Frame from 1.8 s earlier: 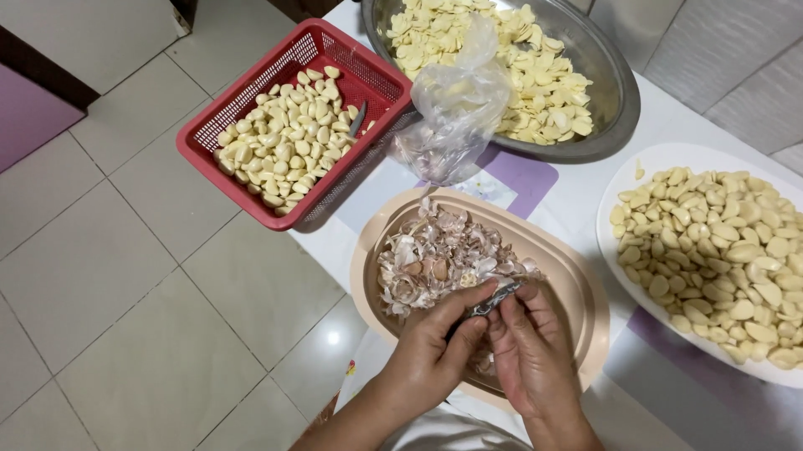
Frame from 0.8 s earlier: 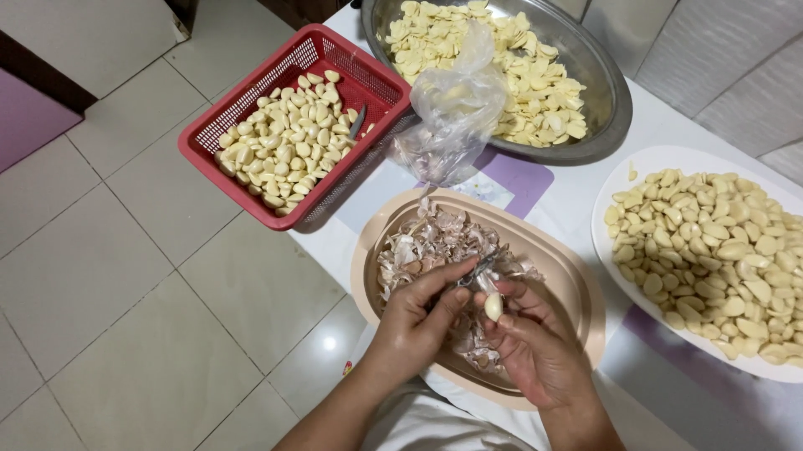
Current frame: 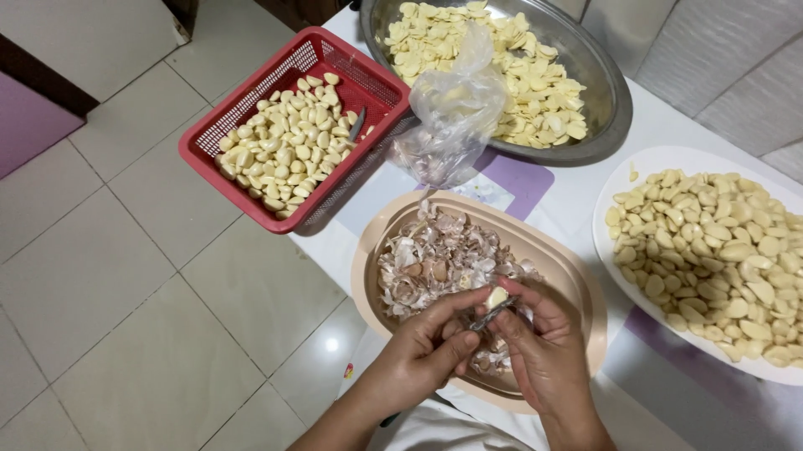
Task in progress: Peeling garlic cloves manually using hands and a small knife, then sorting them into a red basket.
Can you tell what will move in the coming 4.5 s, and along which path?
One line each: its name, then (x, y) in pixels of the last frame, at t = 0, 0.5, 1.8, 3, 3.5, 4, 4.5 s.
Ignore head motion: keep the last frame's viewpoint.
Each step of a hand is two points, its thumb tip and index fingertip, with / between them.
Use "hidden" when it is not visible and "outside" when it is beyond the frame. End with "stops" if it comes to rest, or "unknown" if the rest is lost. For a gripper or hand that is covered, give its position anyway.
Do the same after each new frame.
green-handled paring knife: (479, 322) (446, 284) (454, 291) (473, 324) (456, 302) (482, 324) (479, 321)
left hand: (476, 340)/(490, 294) (445, 300)/(457, 262) (447, 309)/(461, 279) (469, 346)/(489, 303) (453, 320)/(466, 277) (464, 345)/(498, 299) (472, 345)/(493, 292)

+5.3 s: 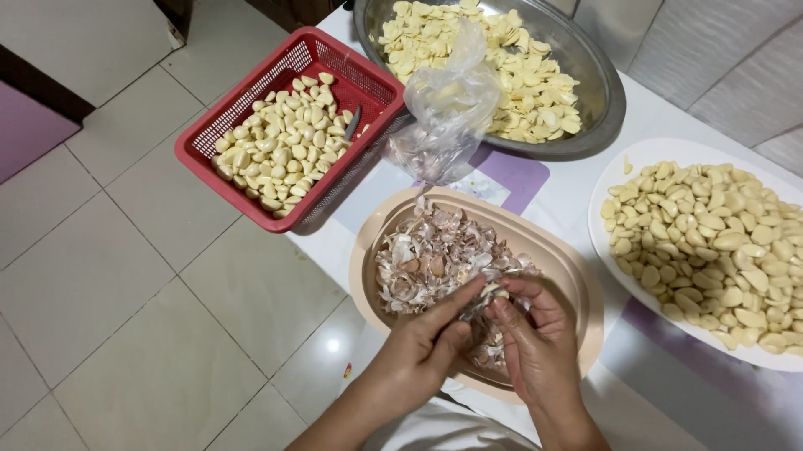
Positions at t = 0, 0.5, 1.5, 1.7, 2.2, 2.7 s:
green-handled paring knife: (470, 309) (471, 306) (480, 311) (472, 299) (439, 270) (402, 289)
peeled garlic clove: (494, 293) (494, 296) (504, 292) (503, 292) (522, 279) hidden
left hand: (461, 332)/(484, 282) (463, 323)/(485, 278) (470, 329)/(499, 285) (465, 314)/(492, 278) (433, 292)/(434, 259) (405, 246)/(416, 221)
right hand: (499, 306)/(505, 282) (495, 307)/(504, 283) (499, 309)/(513, 277) (502, 305)/(517, 276) (536, 278)/(518, 265) (497, 285)/(491, 262)

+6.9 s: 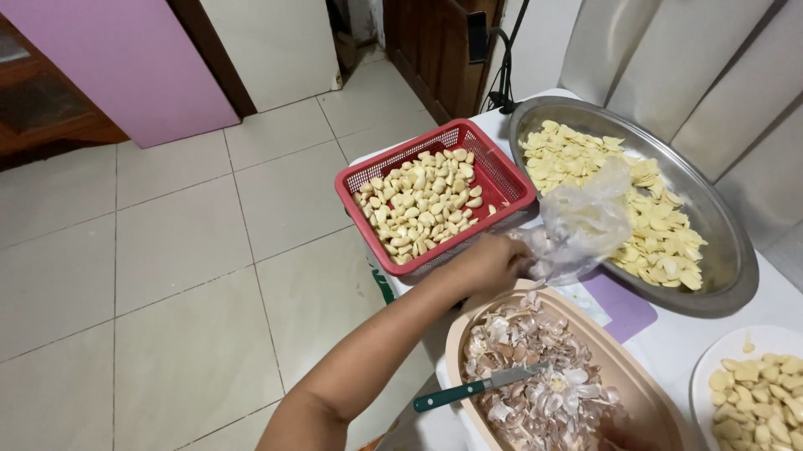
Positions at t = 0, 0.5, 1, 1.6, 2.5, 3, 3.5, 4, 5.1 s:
green-handled paring knife: (477, 387) (477, 387) (477, 387) (508, 369) (521, 396) (557, 447) outside outside outside
garlic bulb: hidden hidden hidden hidden (612, 271) (615, 423) outside outside outside
clear plastic bag: (580, 228) (580, 228) (580, 228) (598, 234) (592, 252) stops
left hand: (513, 262)/(519, 264) (445, 218)/(459, 193) (420, 232)/(435, 209) (483, 405)/(499, 353) (506, 415)/(534, 383) outside/(564, 440) outside outside/(562, 449) outside

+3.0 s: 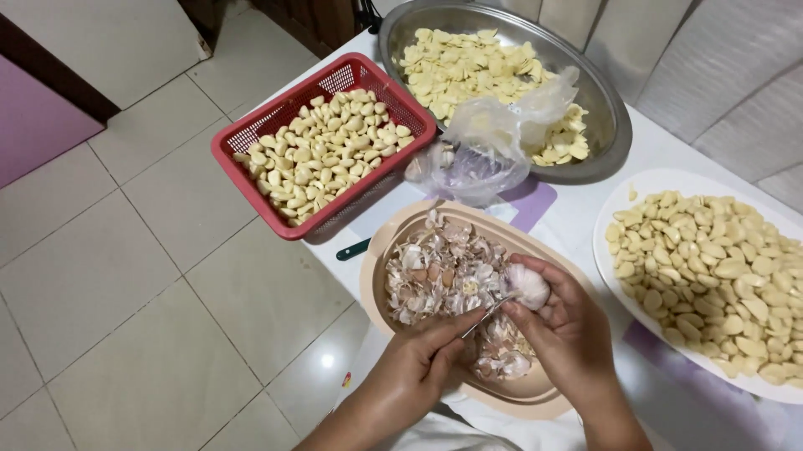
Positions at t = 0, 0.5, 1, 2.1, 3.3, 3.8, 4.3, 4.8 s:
green-handled paring knife: (477, 323) (483, 339) (488, 329) (506, 346) (460, 299) (505, 332) (502, 328) (501, 323)
garlic bulb: (526, 287) (523, 313) (519, 314) (533, 326) (516, 312) (520, 305) (533, 297) (529, 299)
left hand: (453, 348)/(482, 315) (458, 365)/(490, 330) (453, 362)/(486, 324) (480, 375)/(509, 337) (458, 296)/(451, 284) (485, 350)/(500, 299) (470, 360)/(507, 327) (463, 354)/(507, 313)
right hand: (509, 317)/(523, 265) (508, 329)/(511, 287) (502, 329)/(508, 282) (569, 304)/(532, 302) (550, 298)/(517, 284) (551, 292)/(527, 279) (562, 293)/(539, 275) (558, 288)/(532, 267)

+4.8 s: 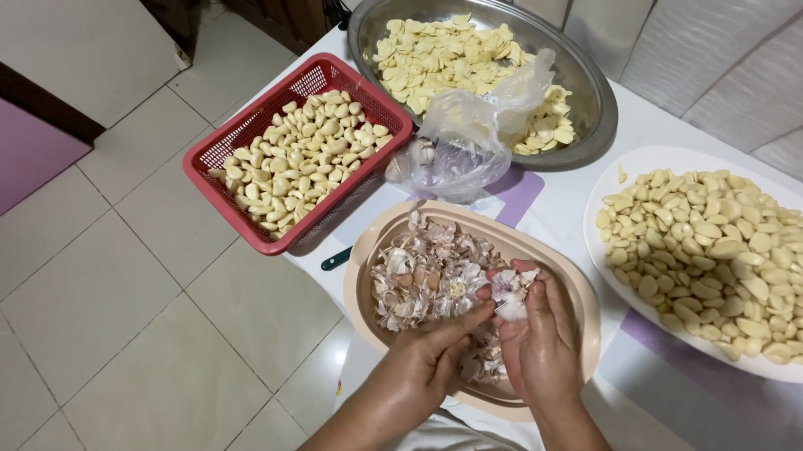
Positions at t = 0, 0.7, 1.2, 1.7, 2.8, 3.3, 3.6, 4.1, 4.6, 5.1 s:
green-handled paring knife: (483, 322) (483, 312) (452, 276) (444, 274) (478, 330) hidden hidden hidden (450, 290) (455, 305)
garlic bulb: (511, 294) (505, 303) (499, 309) (504, 312) (510, 308) (493, 309) (486, 307) (508, 305) (511, 322) (504, 323)
left hand: (447, 358)/(489, 311) (475, 328)/(490, 285) (445, 299)/(458, 262) (435, 292)/(440, 259) (458, 354)/(492, 310) (457, 329)/(481, 288) (449, 318)/(475, 277) (435, 313)/(446, 257) (439, 314)/(443, 301) (460, 321)/(455, 291)
right hand: (539, 281)/(512, 261) (531, 296)/(508, 270) (530, 303)/(520, 271) (531, 307)/(513, 284) (543, 286)/(521, 286) (512, 305)/(513, 266) (512, 294)/(492, 276) (512, 313)/(509, 273) (470, 328)/(493, 298) (483, 341)/(490, 296)

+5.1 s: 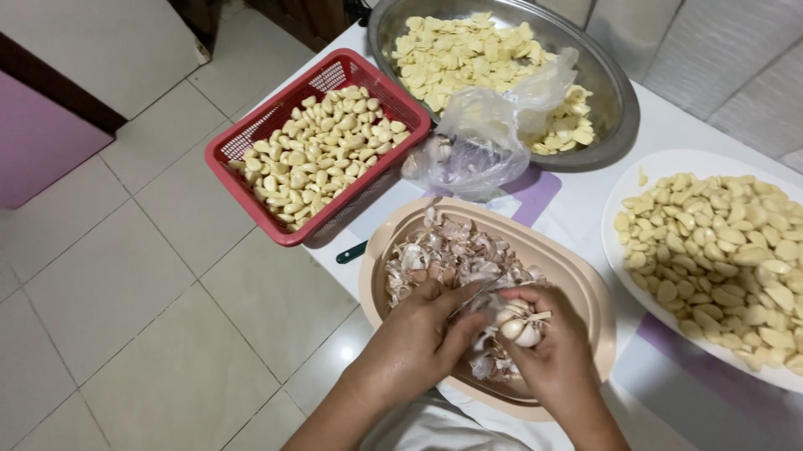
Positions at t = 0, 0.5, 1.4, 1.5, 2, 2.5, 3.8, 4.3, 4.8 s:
green-handled paring knife: (472, 304) (465, 293) (452, 273) (459, 278) (493, 305) (502, 302) (464, 308) (456, 273) (502, 309)
garlic bulb: (519, 324) (492, 321) (469, 303) (486, 312) (506, 316) (498, 312) (483, 312) (477, 297) hidden
left hand: (477, 321)/(471, 290) (508, 344)/(497, 289) (499, 330)/(465, 273) (501, 341)/(479, 283) (488, 343)/(491, 302) (489, 325)/(482, 305) (485, 324)/(483, 303) (474, 302)/(476, 293) (485, 330)/(505, 293)
right hand: (498, 341)/(506, 296) (516, 344)/(507, 271) (513, 313)/(506, 269) (509, 305)/(492, 276) (509, 311)/(510, 308) (505, 313)/(498, 307) (498, 319)/(496, 292) (526, 310)/(500, 299) (528, 307)/(520, 285)

